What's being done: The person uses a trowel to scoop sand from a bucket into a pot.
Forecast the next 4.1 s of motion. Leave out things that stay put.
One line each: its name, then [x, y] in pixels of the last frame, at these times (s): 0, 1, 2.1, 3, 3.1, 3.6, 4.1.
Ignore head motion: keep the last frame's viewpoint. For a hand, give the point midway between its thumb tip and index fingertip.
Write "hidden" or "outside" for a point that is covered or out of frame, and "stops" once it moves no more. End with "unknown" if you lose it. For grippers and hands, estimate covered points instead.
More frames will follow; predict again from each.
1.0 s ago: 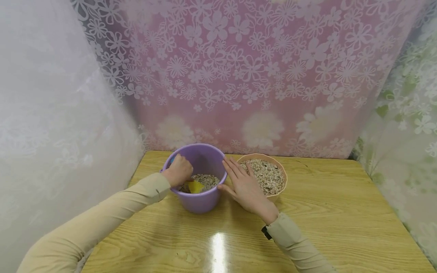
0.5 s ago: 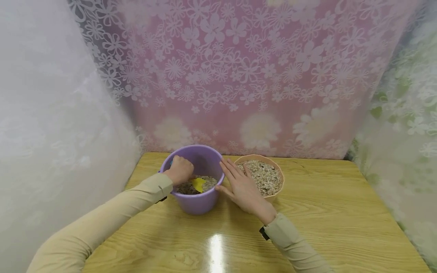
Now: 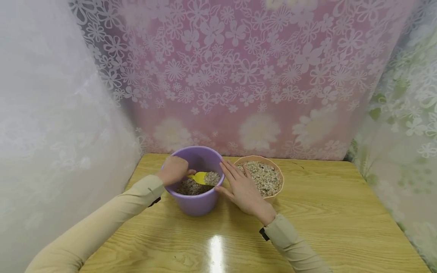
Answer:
yellow trowel with blue handle: [199, 177] [194, 167] [193, 169] [235, 158] [238, 158] [251, 162] [254, 162]
left hand: [194, 173] [184, 168] [181, 171] [224, 157] [227, 156] [243, 159] [249, 158]

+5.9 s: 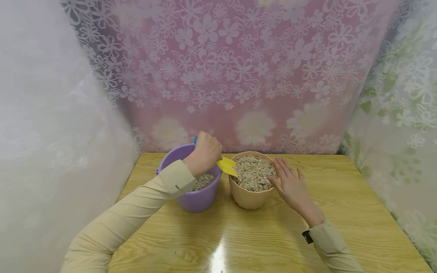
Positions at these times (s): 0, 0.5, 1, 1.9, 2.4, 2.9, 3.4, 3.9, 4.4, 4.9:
yellow trowel with blue handle: [225, 165] [217, 153] [186, 160] [189, 174] [196, 173] [200, 179] [198, 176] [195, 169] [190, 167] [189, 168]
left hand: [222, 157] [208, 151] [176, 158] [187, 161] [195, 162] [197, 171] [190, 172] [186, 170] [179, 169] [178, 170]
right hand: [275, 169] [275, 169] [250, 168] [221, 169] unknown

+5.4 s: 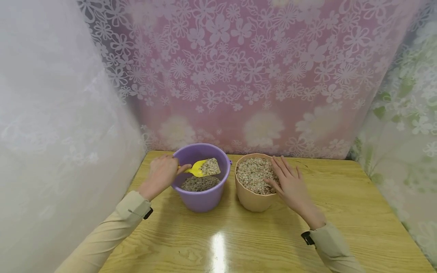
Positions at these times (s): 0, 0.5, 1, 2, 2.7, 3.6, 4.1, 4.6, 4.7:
yellow trowel with blue handle: [199, 168] [205, 164] [225, 162] [254, 169] [251, 170] [243, 164] [241, 149] [227, 148] [223, 149]
left hand: [187, 170] [193, 166] [214, 162] [246, 164] [245, 165] [237, 153] [234, 140] [216, 145] [211, 146]
right hand: [271, 170] [282, 173] stops

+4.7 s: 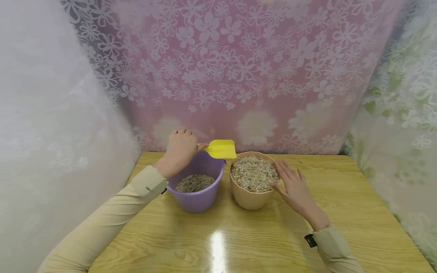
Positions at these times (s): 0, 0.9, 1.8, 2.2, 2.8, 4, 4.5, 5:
yellow trowel with blue handle: [216, 149] [181, 175] [200, 174] [202, 179] [199, 173] [194, 163] [210, 157] [239, 154]
left hand: [204, 146] [178, 162] [201, 162] [202, 168] [191, 166] [182, 164] [199, 156] [228, 150]
right hand: [276, 173] [221, 168] [221, 169] [221, 169] [221, 169] [223, 168] [261, 165] [275, 172]

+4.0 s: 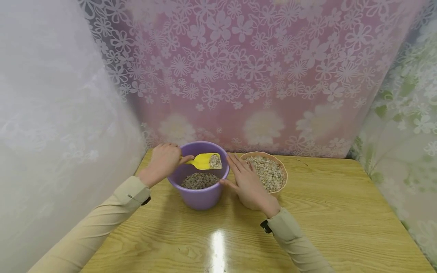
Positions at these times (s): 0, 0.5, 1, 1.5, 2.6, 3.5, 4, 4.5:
yellow trowel with blue handle: [201, 162] [218, 156] [246, 154] [256, 159] [248, 157] [235, 152] [216, 154] [203, 165]
left hand: [189, 161] [206, 154] [235, 150] [248, 154] [242, 150] [226, 146] [205, 152] [193, 165]
right hand: [229, 167] [268, 165] [282, 173] unknown

